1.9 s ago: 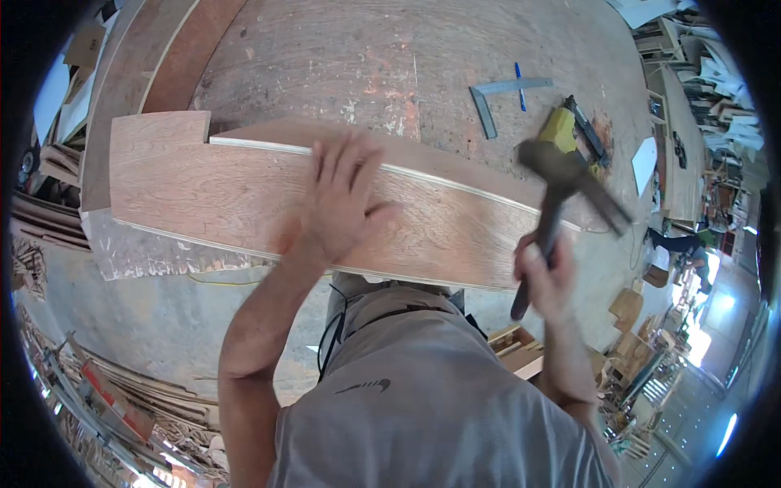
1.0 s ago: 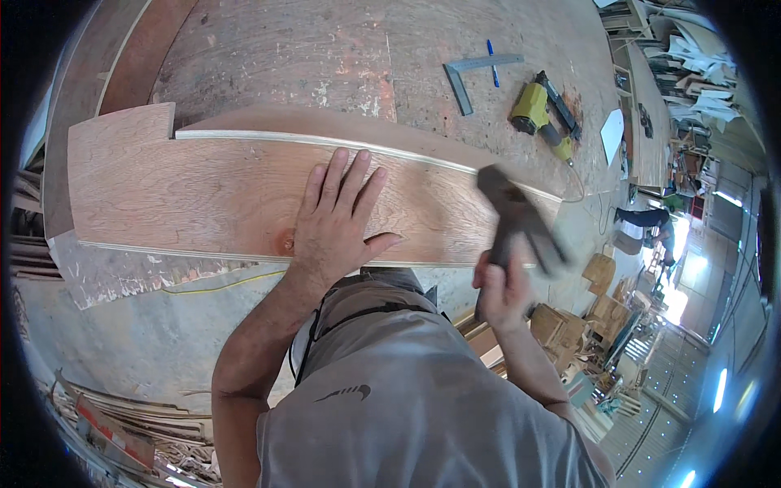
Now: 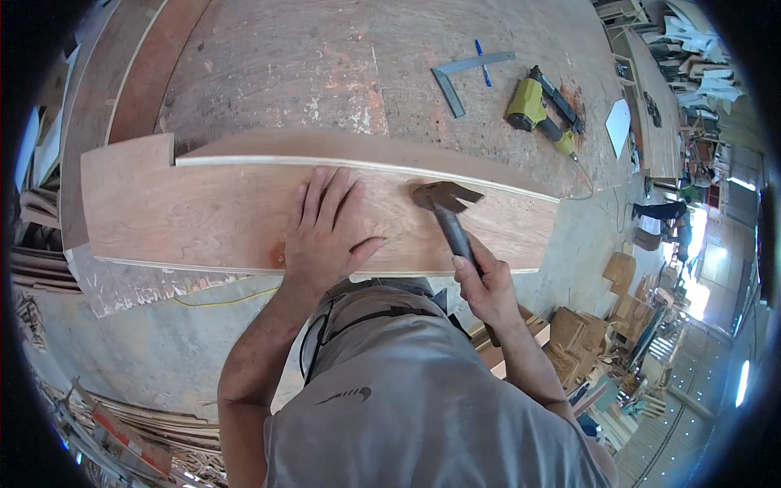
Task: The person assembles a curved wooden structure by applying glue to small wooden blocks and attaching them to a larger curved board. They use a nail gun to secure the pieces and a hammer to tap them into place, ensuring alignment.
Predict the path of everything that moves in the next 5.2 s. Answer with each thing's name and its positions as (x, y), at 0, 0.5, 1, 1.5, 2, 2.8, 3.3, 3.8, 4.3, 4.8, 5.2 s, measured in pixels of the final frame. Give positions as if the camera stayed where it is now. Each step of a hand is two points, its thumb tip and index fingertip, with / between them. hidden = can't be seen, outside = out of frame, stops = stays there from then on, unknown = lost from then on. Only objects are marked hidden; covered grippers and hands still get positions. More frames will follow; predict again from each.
plywood assembly with small blocks: (323, 210) (341, 210) (344, 226) (344, 211) (354, 211) (365, 220) (366, 222) (361, 219) (365, 200) (346, 214) (339, 224)
claw hammer: (448, 220) (511, 61) (524, 51) (540, 85) stops
yellow-green nail gun: (535, 106) (535, 106) (535, 106) (616, 160) (485, 330) (441, 342) (436, 346) (454, 360) (584, 305) (552, 130) (532, 117)
left hand: (378, 243)/(359, 186) (366, 239)/(342, 191) (354, 237)/(334, 204) (412, 272)/(416, 250) (419, 266)/(439, 240) (403, 253)/(422, 239) (403, 250)/(422, 236) (403, 287)/(423, 266) (272, 81)/(271, 74) (257, 134)/(224, 148) (241, 156)/(209, 182)
right hand: (457, 259)/(461, 230) (530, 108)/(540, 83) (535, 131)/(563, 114) (609, 220)/(612, 217) (445, 375)/(466, 348) (390, 377)/(409, 354) (388, 379)/(406, 360) (405, 373)/(421, 355) (550, 339)/(560, 330) (555, 154)/(557, 131) (542, 184)/(525, 188)

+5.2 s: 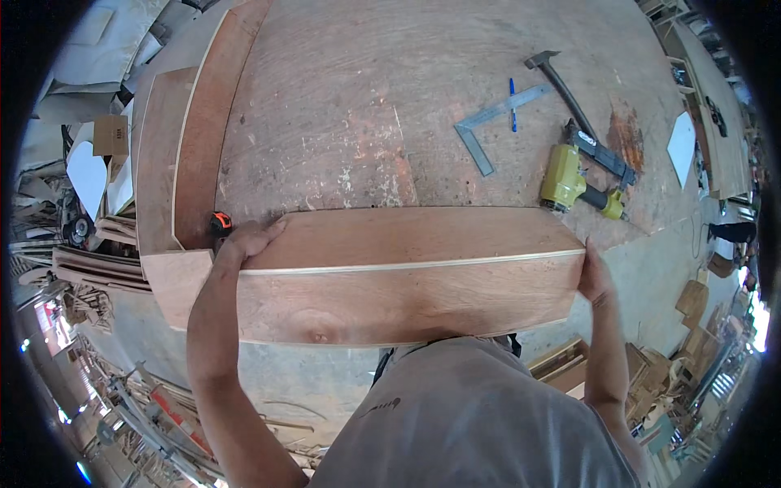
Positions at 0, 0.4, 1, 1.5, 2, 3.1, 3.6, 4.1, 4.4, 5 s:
plywood assembly with small blocks: (384, 274) (366, 171) (336, 146) (340, 141) (330, 154) (327, 160) (327, 158) (327, 157) (327, 156) (320, 149)
claw hammer: (556, 83) (562, 83) (568, 84) (585, 69) (451, 149) (433, 144) (399, 157) (388, 171) (421, 155) (385, 167)
left hand: (290, 223)/(269, 237) (209, 252)/(220, 259) (239, 246)/(213, 247) (315, 194)/(292, 171) (319, 190)/(295, 168) (321, 187)/(295, 165) unknown
right hand: (587, 241)/(571, 243) (605, 110)/(584, 101) (575, 106)/(582, 95) (585, 88)/(594, 85) (434, 190)/(440, 180) (404, 185)/(406, 171) (401, 181)/(400, 160) (390, 194)/(398, 175) (388, 197)/(387, 179) (391, 185)/(390, 165)

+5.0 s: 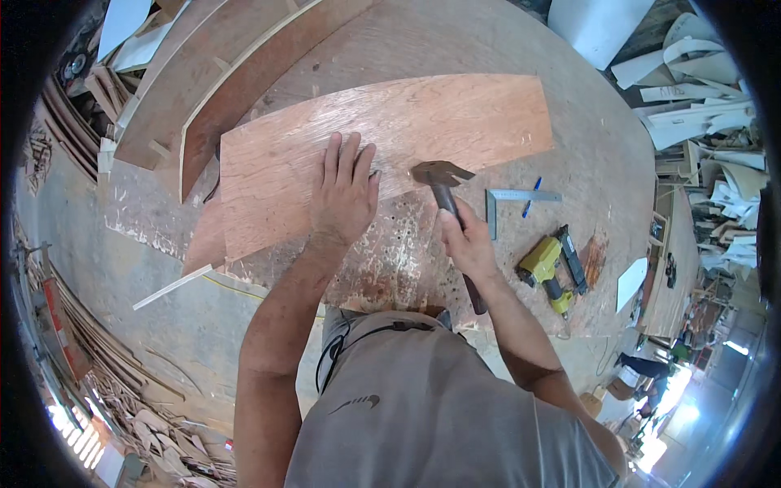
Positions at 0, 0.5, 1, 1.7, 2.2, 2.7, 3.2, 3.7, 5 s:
plywood assembly with small blocks: (384, 144) (383, 152) (347, 239) (334, 222) (323, 229) (323, 235) (314, 242) (308, 242) (308, 243)
claw hammer: (443, 195) (482, 257) (509, 264) (513, 230) (523, 225) (543, 229) (423, 204) (400, 194) (391, 199)
left hand: (374, 177)/(369, 148) (234, 140)/(238, 145) (286, 323)/(272, 313) (261, 299)/(269, 288) (252, 318)/(259, 305) (269, 324)/(271, 303) stops
right hand: (444, 212)/(444, 195) (472, 268)/(469, 279) (490, 271)/(491, 274) (497, 247)/(501, 242) (514, 250)/(514, 244) (530, 255)/(530, 248) (430, 221)/(425, 198) (411, 208)/(404, 195) (403, 216)/(398, 196)

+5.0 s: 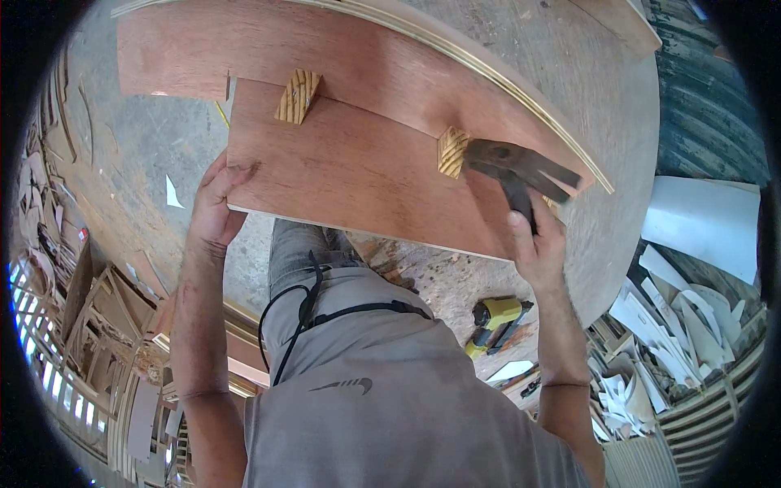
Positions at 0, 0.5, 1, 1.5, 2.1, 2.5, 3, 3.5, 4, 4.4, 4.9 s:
plywood assembly with small blocks: (372, 116) (372, 117) (374, 115) (376, 114) (376, 114) (375, 114) (375, 112) (375, 114) (374, 114) (362, 109) (342, 127)
claw hammer: (515, 185) (525, 170) (518, 179) (500, 168) (523, 179) (510, 187) (504, 163) (505, 173) (492, 168) (412, 121) (402, 104)
left hand: (243, 169)/(252, 140) (241, 171)/(251, 142) (242, 170)/(251, 142) (245, 168)/(255, 141) (246, 169)/(257, 140) (247, 171)/(257, 143) (251, 176)/(258, 144) (249, 173)/(257, 143) (249, 173)/(258, 143) (254, 161)/(267, 135) (267, 153)/(281, 135)
right hand: (513, 213)/(520, 188) (513, 199)/(521, 176) (520, 212)/(525, 192) (506, 201)/(510, 181) (505, 204)/(514, 182) (510, 216)/(521, 192) (509, 193)/(512, 181) (496, 197)/(506, 175) (497, 206)/(510, 175) (462, 156)/(450, 125) (446, 116)/(435, 103)

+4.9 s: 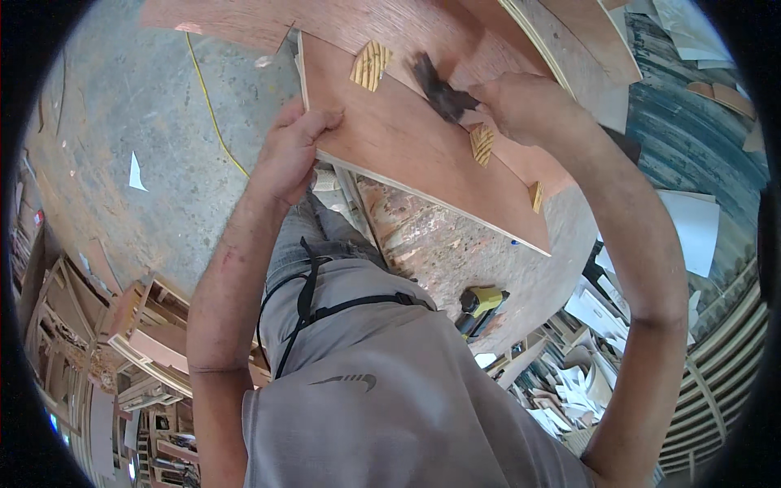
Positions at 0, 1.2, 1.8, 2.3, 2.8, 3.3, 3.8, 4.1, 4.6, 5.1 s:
plywood assembly with small blocks: (421, 104) (424, 89) (418, 114) (445, 95) (493, 100) (419, 79) (412, 71) (408, 67) (398, 73) (417, 107)
claw hammer: (449, 98) (487, 110) (457, 285) (445, 298) stops
left hand: (337, 111)/(344, 97) (336, 128)/(342, 107) (302, 135)/(297, 132) (308, 87)/(304, 95) outside outside (375, 51)/(374, 29) (370, 62)/(364, 46) (357, 60)/(345, 48) (364, 37)/(345, 27)
right hand: (499, 115)/(484, 103) (515, 147)/(513, 125) (440, 295)/(450, 296) (479, 250)/(506, 249) (508, 190)/(513, 185) (484, 189)/(483, 183) (400, 126)/(403, 129) (493, 200)/(489, 194) (500, 208)/(499, 205) (481, 199)/(494, 200)

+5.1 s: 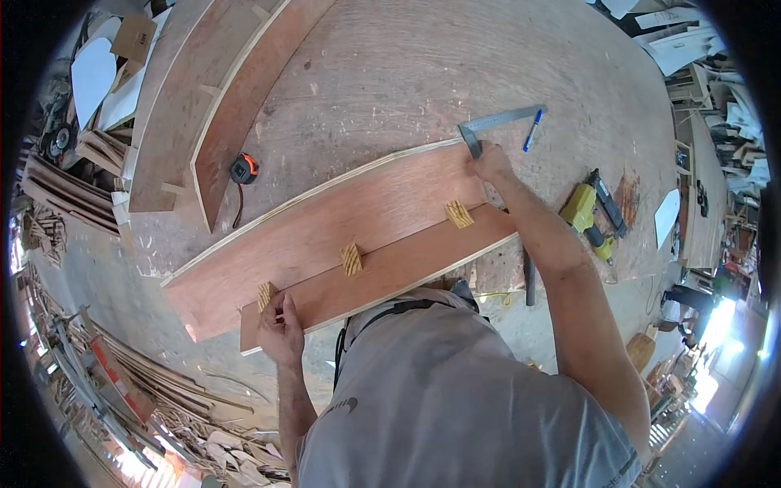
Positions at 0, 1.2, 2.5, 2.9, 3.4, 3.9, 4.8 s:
plywood assembly with small blocks: (348, 244) (306, 266) (307, 259) (305, 260) (307, 260) (307, 260) (329, 264)
metal try square: (486, 123) (329, 254) (349, 231) (344, 227) (339, 233) (338, 232) (401, 179)
left hand: (287, 298)/(282, 296) (424, 234)/(434, 231) (406, 287)/(379, 261) (401, 285)/(375, 262) (401, 284)/(376, 261) (400, 285)/(373, 255) (359, 260)/(363, 251)
right hand: (472, 164)/(482, 145) (449, 282)/(420, 233) (413, 250)/(412, 240) (420, 247)/(411, 230) (412, 253)/(407, 238) (410, 247)/(407, 234) (461, 193)/(455, 175)

